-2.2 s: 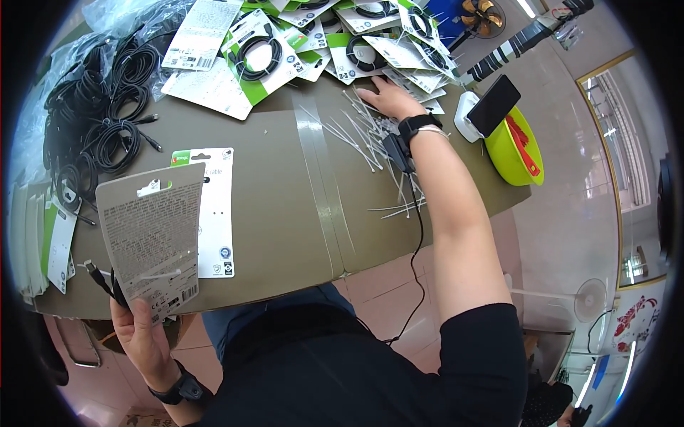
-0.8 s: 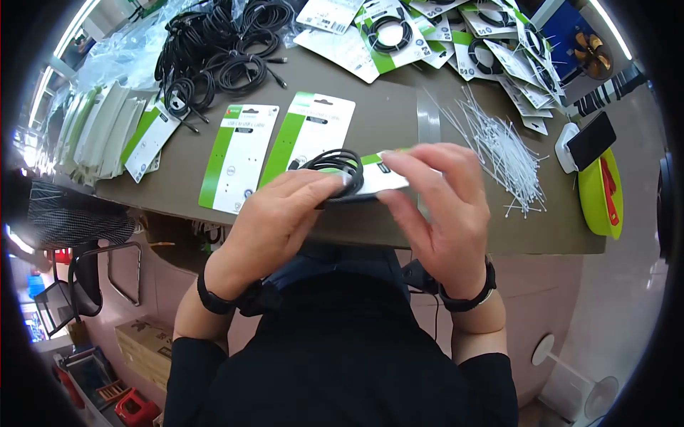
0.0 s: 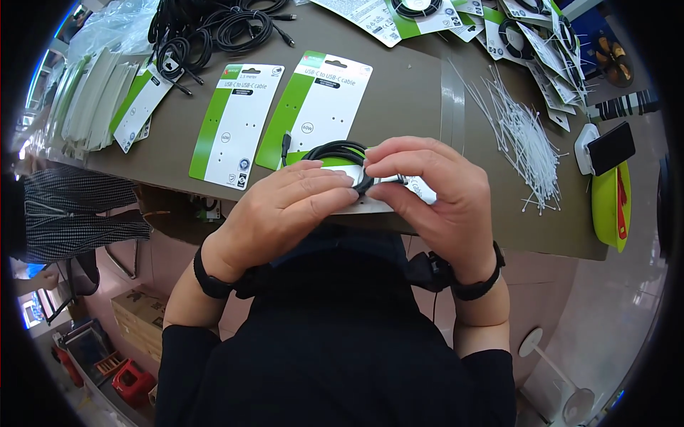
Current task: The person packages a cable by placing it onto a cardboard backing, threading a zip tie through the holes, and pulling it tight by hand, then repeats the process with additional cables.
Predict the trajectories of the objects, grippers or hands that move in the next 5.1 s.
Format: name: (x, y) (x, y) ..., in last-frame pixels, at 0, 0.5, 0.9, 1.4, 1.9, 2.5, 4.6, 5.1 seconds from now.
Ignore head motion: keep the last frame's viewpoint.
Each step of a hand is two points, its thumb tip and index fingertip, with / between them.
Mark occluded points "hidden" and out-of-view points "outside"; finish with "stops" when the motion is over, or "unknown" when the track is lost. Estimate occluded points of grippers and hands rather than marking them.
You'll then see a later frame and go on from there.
green and white cardboard backing card: (351, 184) (349, 178) (346, 176) (367, 170) (355, 170) (362, 172) (345, 189) (345, 189)
coiled black USB cable: (333, 165) (335, 162) (335, 162) (340, 156) (339, 158) (338, 162) (301, 119) (299, 119)
white zip tie: (364, 171) (357, 174) (363, 170) (359, 158) (358, 186) (360, 203) (373, 181) (370, 181)
left hand: (330, 209)/(349, 196) (329, 210)/(350, 198) (326, 203)/(349, 192) (321, 189)/(343, 164) (324, 197)/(343, 178) (326, 198)/(341, 190) unknown
right hand: (380, 187)/(378, 172) (369, 197)/(368, 187) (381, 184)/(382, 175) (372, 209)/(362, 197) (377, 222)/(368, 219) (371, 243)/(367, 239) (380, 190)/(383, 177) (382, 190)/(384, 177)

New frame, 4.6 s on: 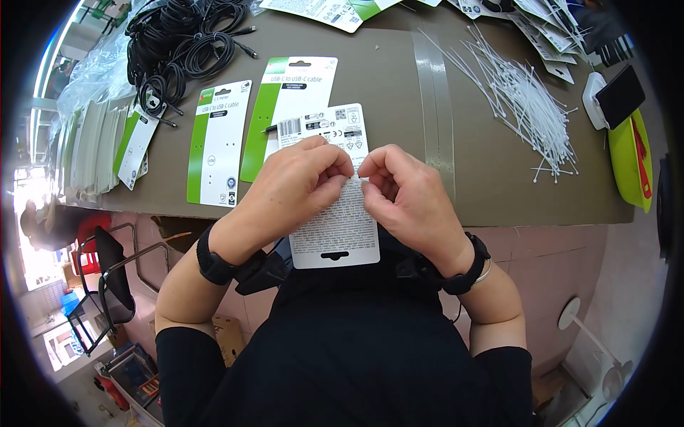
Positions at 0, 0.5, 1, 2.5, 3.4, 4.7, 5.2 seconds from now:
coiled black USB cable: (270, 129) (270, 130) (268, 131) (320, 182) (330, 191) (332, 206) (327, 208)
white zip tie: (357, 177) (355, 177) (347, 176) (338, 218) (336, 225) (325, 234) (323, 233)
right hand: (367, 185)/(367, 170) (369, 184)/(368, 171) (357, 181)/(361, 165) (369, 233)/(350, 220) (340, 146)/(331, 138) (358, 188)/(358, 169) (349, 202)/(345, 176)

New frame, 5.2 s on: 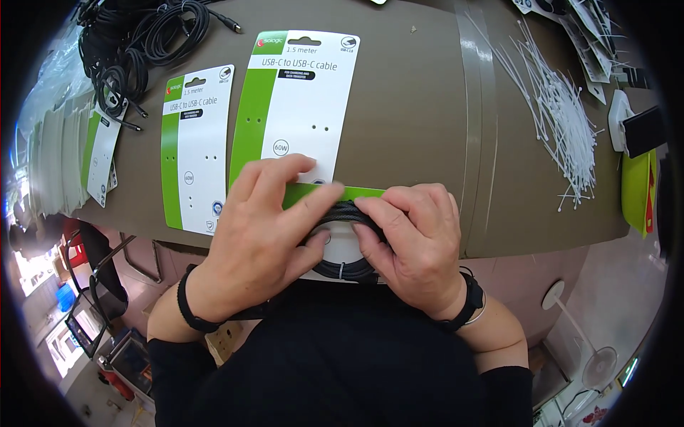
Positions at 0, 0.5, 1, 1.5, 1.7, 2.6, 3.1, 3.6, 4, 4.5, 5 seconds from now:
green and white cardboard backing card: (344, 234) (342, 244) (338, 236) (295, 223) (272, 227) (162, 241) (184, 270) (354, 223) (397, 193) (418, 165) (416, 190)
coiled black USB cable: (344, 240) (335, 249) (299, 259) (265, 264) (245, 263) hidden hidden (310, 254) (355, 228) (397, 200) (409, 215)
white zip tie: (341, 271) (346, 275) (287, 287) (267, 299) (313, 295) (219, 331) (257, 361) (295, 295) (356, 267) hidden hidden
white zip tie: hidden hidden hidden (513, 62) (536, 45) (292, 255) (301, 234) (276, 250) (342, 258) (428, 203) (405, 226)
left hand: (311, 229)/(336, 187) (327, 245)/(308, 216) (274, 254)/(274, 233) (236, 255)/(249, 220) (219, 248)/(242, 222) (154, 247)/(235, 237) (174, 267)/(257, 244) (276, 242)/(311, 203) (329, 235)/(323, 179) (367, 232)/(366, 176) (372, 242)/(375, 176)
right hand: (367, 227)/(367, 201) (365, 231)/(366, 212) (521, 99)/(523, 76) (527, 81)/(523, 68) (535, 70)/(525, 57) (366, 262)/(375, 258) (367, 243)/(374, 242) (437, 236)/(440, 218) (384, 269)/(366, 271) (431, 231)/(412, 226) (429, 249)/(429, 254)

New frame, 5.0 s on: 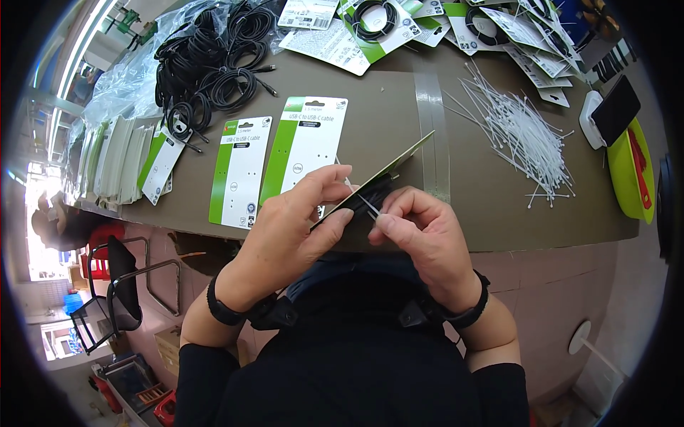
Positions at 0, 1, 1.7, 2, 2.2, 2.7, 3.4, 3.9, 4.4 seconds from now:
green and white cardboard backing card: (372, 181) (379, 188) (379, 182) (357, 195) (321, 202) (347, 188) (345, 204) (338, 201) (330, 201)
coiled black USB cable: (370, 199) (379, 201) (373, 204) (364, 204) (358, 204) (344, 204) (338, 199) (333, 202) (327, 204)
white zip tie: (366, 203) (366, 206) (347, 182) (334, 167) (331, 167) (331, 197) (332, 174) (328, 180) (326, 182)
left hand: (345, 217)/(345, 173) (354, 226)/(356, 192) (350, 231)/(362, 198) (341, 236)/(360, 206) (338, 241)/(359, 213) (321, 211)/(324, 182) (313, 188)/(318, 169) (312, 192)/(318, 174) (319, 192)/(318, 176)
right hand: (384, 220)/(387, 226) (379, 224)/(385, 232) (371, 215)/(379, 224) (382, 189)/(394, 183) (350, 208)/(355, 198) (384, 109)/(388, 91) (356, 162)/(351, 151) (356, 193)/(351, 179) (348, 199)/(333, 185)

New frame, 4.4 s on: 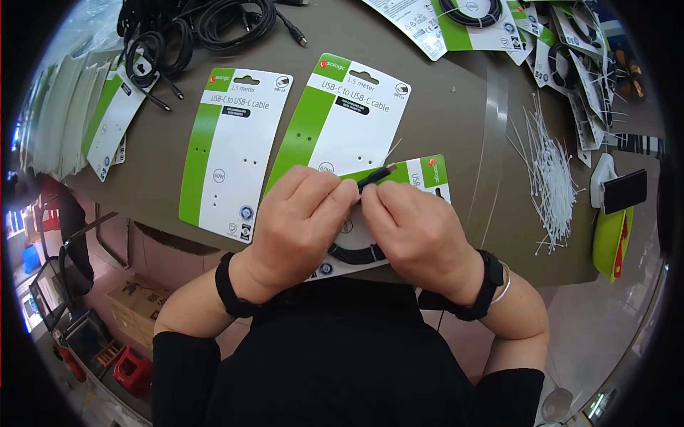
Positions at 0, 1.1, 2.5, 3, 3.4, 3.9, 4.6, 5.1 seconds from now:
green and white cardboard backing card: (361, 219) (446, 304) (386, 200) (281, 169) (285, 168) (309, 139) (292, 150) (303, 161)
coiled black USB cable: (356, 222) (410, 337) (369, 239) (340, 212) (316, 190) (286, 162) (273, 158) (278, 138)
white zip tie: (374, 253) (439, 356) (412, 242) (281, 130) (304, 128) (322, 133) (337, 134) (361, 152)
white zip tie: (359, 192) (390, 312) (324, 222) (370, 205) (376, 200) (252, 156) (320, 167) (375, 194)
white zip tie: hidden hidden hidden hidden (596, 174) (471, 167) (445, 235) (403, 264)
left hand: (344, 200)/(354, 185) (377, 328)/(407, 307) (338, 242)/(351, 204) (302, 199)/(336, 231) (301, 191)/(344, 218) (258, 195)/(284, 137) (237, 197)/(303, 178) (273, 197)/(337, 211)
right hand: (382, 219)/(369, 198) (449, 258)/(418, 237) (539, 188)/(552, 173) (553, 173)/(556, 169) (599, 170)/(600, 157) (510, 175)/(512, 159) (470, 222)/(467, 227) (408, 272)/(410, 256)

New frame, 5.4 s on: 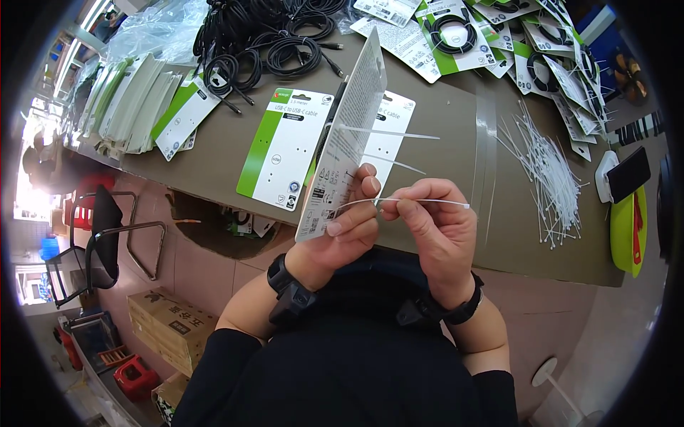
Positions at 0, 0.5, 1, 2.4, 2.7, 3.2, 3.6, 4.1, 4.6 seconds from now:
green and white cardboard backing card: (344, 139) (345, 135) (372, 136) (429, 162) (446, 228) (467, 256) (406, 127) (378, 144) (317, 136)
coiled black USB cable: (328, 123) (333, 103) (364, 150) (406, 191) (405, 184) (404, 173) (403, 163) (368, 147) (439, 41)
white zip tie: (385, 132) (384, 129) (394, 133) (325, 175) (328, 202) (353, 227) (449, 159) (393, 120) (330, 101)
white zip tie: (393, 162) (395, 159) (334, 141) (413, 124) (422, 129) (454, 152) (360, 153) (348, 144) (390, 152)
white zip tie: (406, 201) (409, 198) (352, 204) (387, 222) (391, 218) (396, 212) (400, 207) (359, 193) hidden
left hand: (317, 165)/(365, 170) (323, 165)/(366, 169) (326, 165)/(360, 146) (371, 208)/(366, 187) (377, 217)/(378, 198) (388, 226)/(395, 214) (375, 195)/(377, 147) (338, 175)/(376, 155) (326, 161)/(373, 168)
right hand: (405, 207)/(405, 195) (406, 203)/(407, 191) (415, 206)/(424, 190) (399, 199)/(396, 207) (408, 208)/(397, 197) (446, 210)/(438, 187) (437, 192)/(436, 177) (434, 191)/(439, 185) (433, 192)/(437, 169)

